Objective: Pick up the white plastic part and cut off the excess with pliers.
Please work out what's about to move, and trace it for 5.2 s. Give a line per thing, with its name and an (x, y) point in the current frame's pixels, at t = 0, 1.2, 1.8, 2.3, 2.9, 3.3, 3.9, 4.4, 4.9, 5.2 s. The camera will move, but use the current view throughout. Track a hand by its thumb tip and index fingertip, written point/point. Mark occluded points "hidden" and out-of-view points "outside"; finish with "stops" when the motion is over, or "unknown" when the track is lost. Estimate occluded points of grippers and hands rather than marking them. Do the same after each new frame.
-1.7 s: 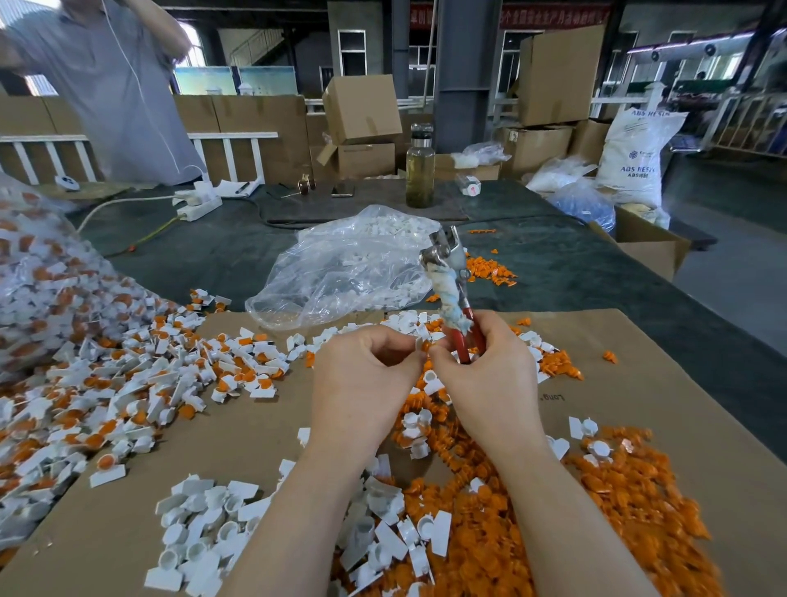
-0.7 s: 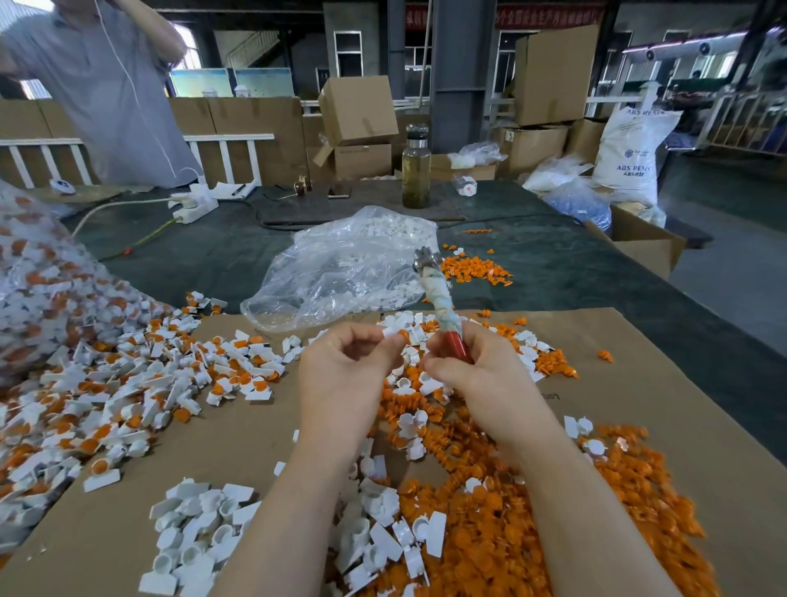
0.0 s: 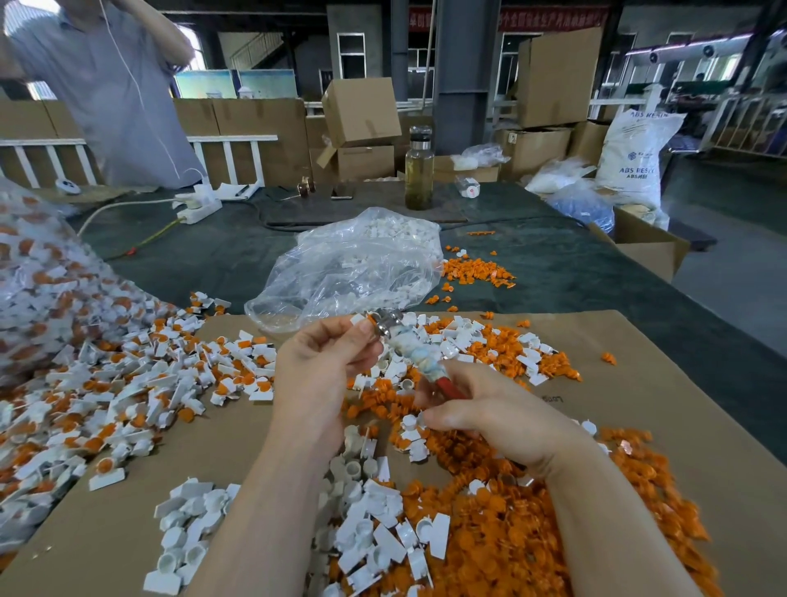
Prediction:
red-handled pliers wrapped with tape: (425, 362) (459, 351) (426, 384) (425, 375) (442, 343) (460, 318) (458, 313) (448, 313) (447, 313) (455, 309)
small white plastic part: (363, 321) (192, 377) hidden hidden hidden hidden hidden hidden hidden hidden
small white plastic part: hidden hidden hidden (359, 400) (365, 390) (390, 357) (404, 350) (404, 350) (414, 335) (419, 335)
left hand: (369, 325)/(364, 326) (207, 374)/(211, 367) (357, 382)/(368, 352) (341, 386)/(373, 387) (373, 385)/(370, 392) (392, 346)/(391, 355) (405, 335)/(405, 347) (414, 368)/(404, 339) (423, 345)/(413, 331) (429, 339)/(423, 328)
right hand: (421, 418)/(414, 406) (454, 376)/(458, 389) (429, 406)/(442, 396) (437, 394)/(446, 391) (431, 370)/(443, 373) (438, 350)/(442, 350) (432, 344)/(433, 343) (422, 344)/(430, 339) (424, 339)/(437, 331) (430, 333)/(439, 329)

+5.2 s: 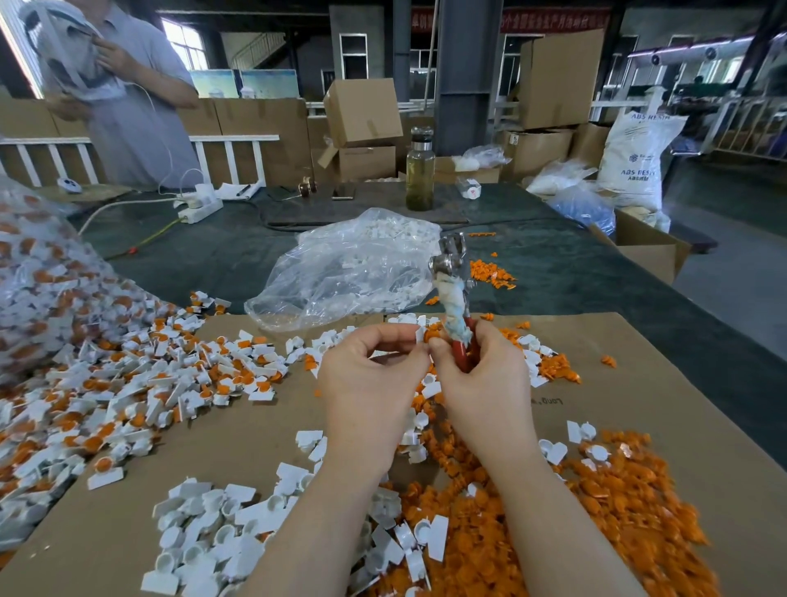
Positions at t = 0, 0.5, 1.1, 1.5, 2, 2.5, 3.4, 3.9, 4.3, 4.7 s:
red-handled pliers wrapped with tape: (455, 310) (444, 315) (440, 343) (451, 312) (459, 311) (443, 355) (423, 367) (458, 344) (434, 373) (426, 389)
small white plastic part: (419, 336) (415, 339) (387, 327) (405, 335) (416, 333) (383, 324) (368, 324) (230, 370) hidden hidden
left hand: (428, 340)/(423, 330) (424, 338)/(416, 333) (390, 329)/(388, 328) (410, 335)/(406, 336) (417, 333)/(415, 334) (387, 325)/(387, 325) (377, 326)/(380, 327) (227, 382)/(240, 369) (212, 358)/(216, 352) (408, 412)/(414, 413)
right hand: (430, 334)/(439, 331) (429, 350)/(435, 359) (428, 392)/(422, 380) (426, 339)/(431, 350) (428, 337)/(437, 345) (422, 392)/(427, 386) (425, 412)/(414, 414) (452, 373)/(463, 389) (441, 395)/(459, 406) (441, 411)/(446, 407)

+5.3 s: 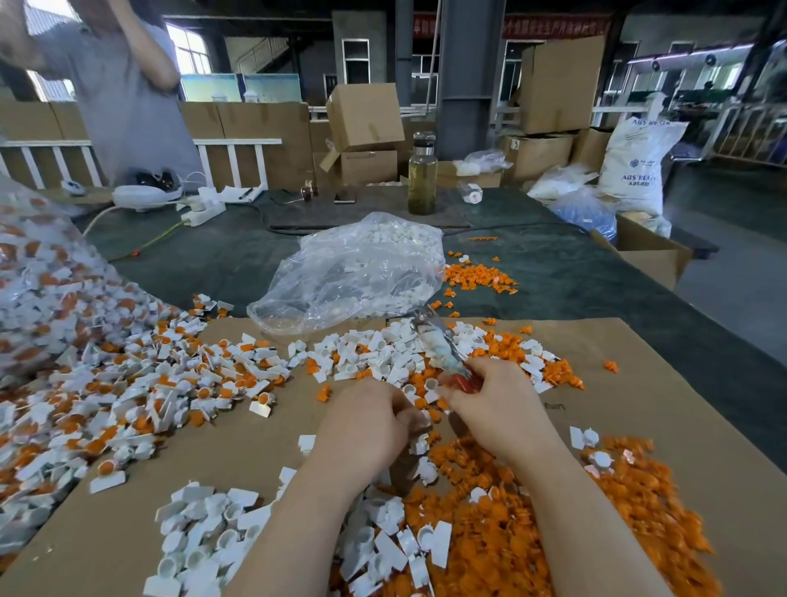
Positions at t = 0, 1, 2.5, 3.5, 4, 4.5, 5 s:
red-handled pliers wrapped with tape: (446, 354) (458, 320) (446, 323) (440, 370) (433, 371) (464, 351) (434, 373)
small white plastic part: (422, 418) (427, 355) (415, 347) (381, 332) (378, 336) (250, 368) hidden
left hand: (423, 406)/(419, 418) (430, 355)/(421, 352) (418, 342)/(417, 348) (386, 333)/(386, 334) (384, 338)/(386, 340) (245, 374)/(255, 363) (308, 351)/(306, 343)
right hand: (439, 379)/(447, 392) (434, 343)/(444, 344) (429, 351)/(434, 351) (433, 422)/(422, 408) (437, 418)/(424, 417) (459, 381)/(465, 387) (441, 393)/(453, 401)

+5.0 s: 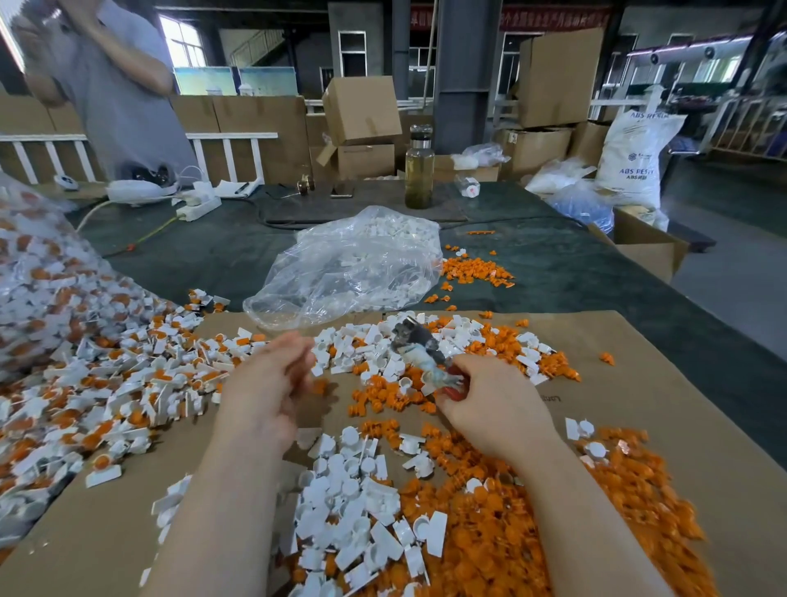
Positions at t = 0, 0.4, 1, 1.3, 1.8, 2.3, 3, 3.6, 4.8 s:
red-handled pliers wrapped with tape: (430, 366) (407, 385) (453, 341) (452, 338) (466, 313) (468, 306) (465, 309) (448, 314) (431, 360)
small white plastic part: hidden hidden hidden (393, 397) (398, 347) (418, 338) (421, 330) (418, 331) (378, 320)
left hand: (304, 344)/(302, 336) (351, 379)/(359, 357) (398, 378)/(401, 369) (398, 392)/(408, 378) (388, 334)/(400, 333) (418, 335)/(422, 338) (429, 334)/(424, 329) (415, 332)/(416, 334) (377, 318)/(383, 321)
right hand: (437, 385)/(449, 393) (420, 400)/(421, 386) (445, 367)/(445, 369) (436, 371)/(442, 368) (436, 336)/(439, 344) (436, 327)/(436, 328) (434, 326)/(439, 326) (427, 336)/(431, 335) (434, 406)/(421, 404)

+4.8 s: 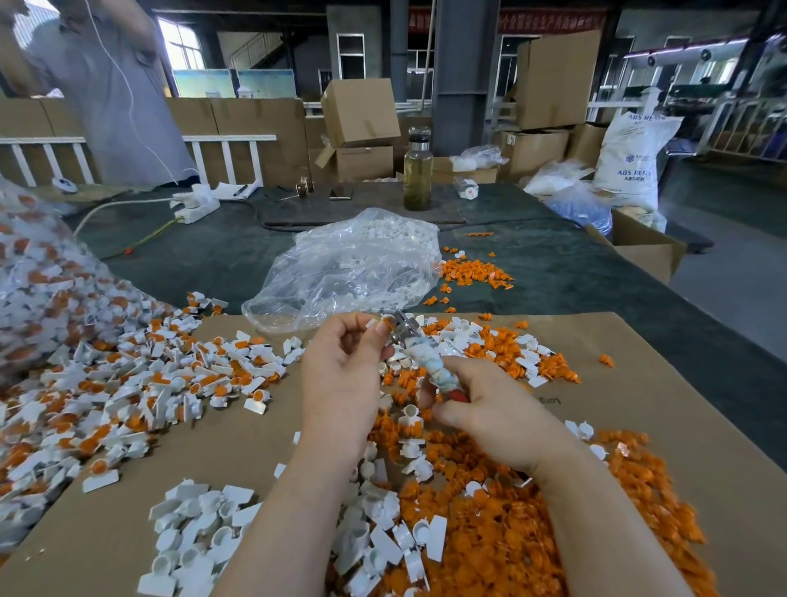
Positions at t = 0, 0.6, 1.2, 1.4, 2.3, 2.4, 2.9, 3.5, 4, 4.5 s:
red-handled pliers wrapped with tape: (430, 363) (445, 357) (421, 374) (417, 384) (445, 329) (455, 320) (459, 314) (463, 317) (446, 321) (456, 356)
small white plastic part: (378, 324) (291, 351) hidden hidden hidden hidden hidden hidden hidden hidden
small white plastic part: hidden hidden hidden hidden (407, 357) (409, 354) (419, 350) (417, 336) (410, 339) (395, 329)
left hand: (376, 321)/(382, 324) (292, 349)/(298, 345) (330, 348)/(330, 346) (404, 401)/(398, 404) (407, 358)/(400, 347) (408, 353)/(406, 340) (425, 351)/(415, 338) (427, 340)/(421, 333) (418, 340)/(412, 337) (399, 330)/(393, 322)
right hand: (434, 410)/(421, 407) (437, 379)/(446, 391) (425, 393)/(435, 391) (421, 400)/(433, 396) (428, 355)/(439, 359) (432, 345)/(440, 353) (429, 335)/(435, 337) (428, 334)/(441, 341) (421, 344)/(430, 348) (441, 398)/(429, 382)

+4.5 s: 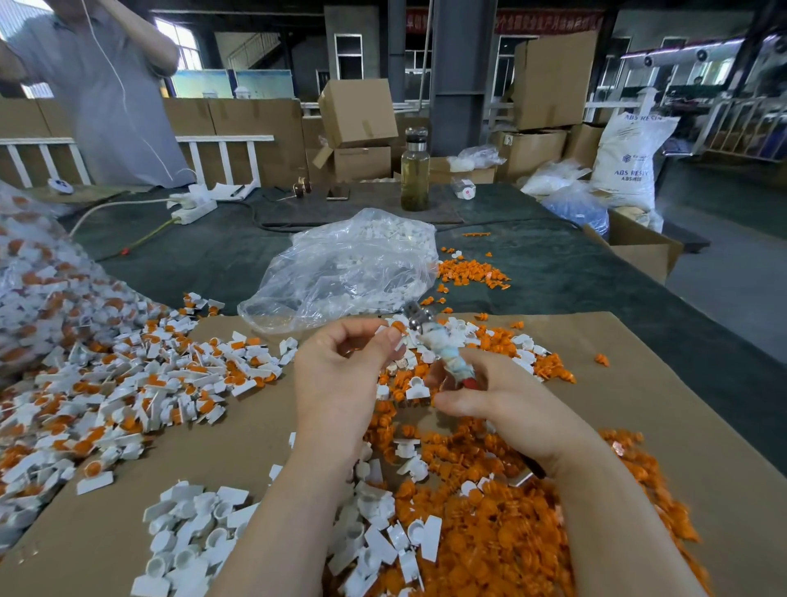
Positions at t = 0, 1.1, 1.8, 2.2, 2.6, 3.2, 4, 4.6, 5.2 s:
red-handled pliers wrapped with tape: (450, 356) (447, 321) (441, 359) (426, 365) (422, 368) (455, 350) (395, 401) (427, 355) (454, 316)
small white plastic part: (390, 329) (410, 343) (381, 328) (374, 328) (371, 331) (210, 371) hidden hidden hidden
small white plastic part: hidden hidden hidden hidden hidden hidden hidden (368, 391) (406, 354)
left hand: (393, 330)/(387, 322) (418, 336)/(416, 338) (384, 330)/(382, 324) (378, 329)/(378, 325) (376, 333)/(375, 327) (208, 394)/(222, 374) (344, 391)/(369, 362) (369, 383)/(366, 389) (404, 342)/(396, 347)
right hand: (435, 398)/(424, 382) (420, 341)/(430, 347) (421, 396)/(422, 386) (419, 407)/(413, 405) (430, 408)/(410, 411) (450, 373)/(468, 389) (406, 423)/(415, 418) (408, 379)/(430, 373) (423, 343)/(434, 337)

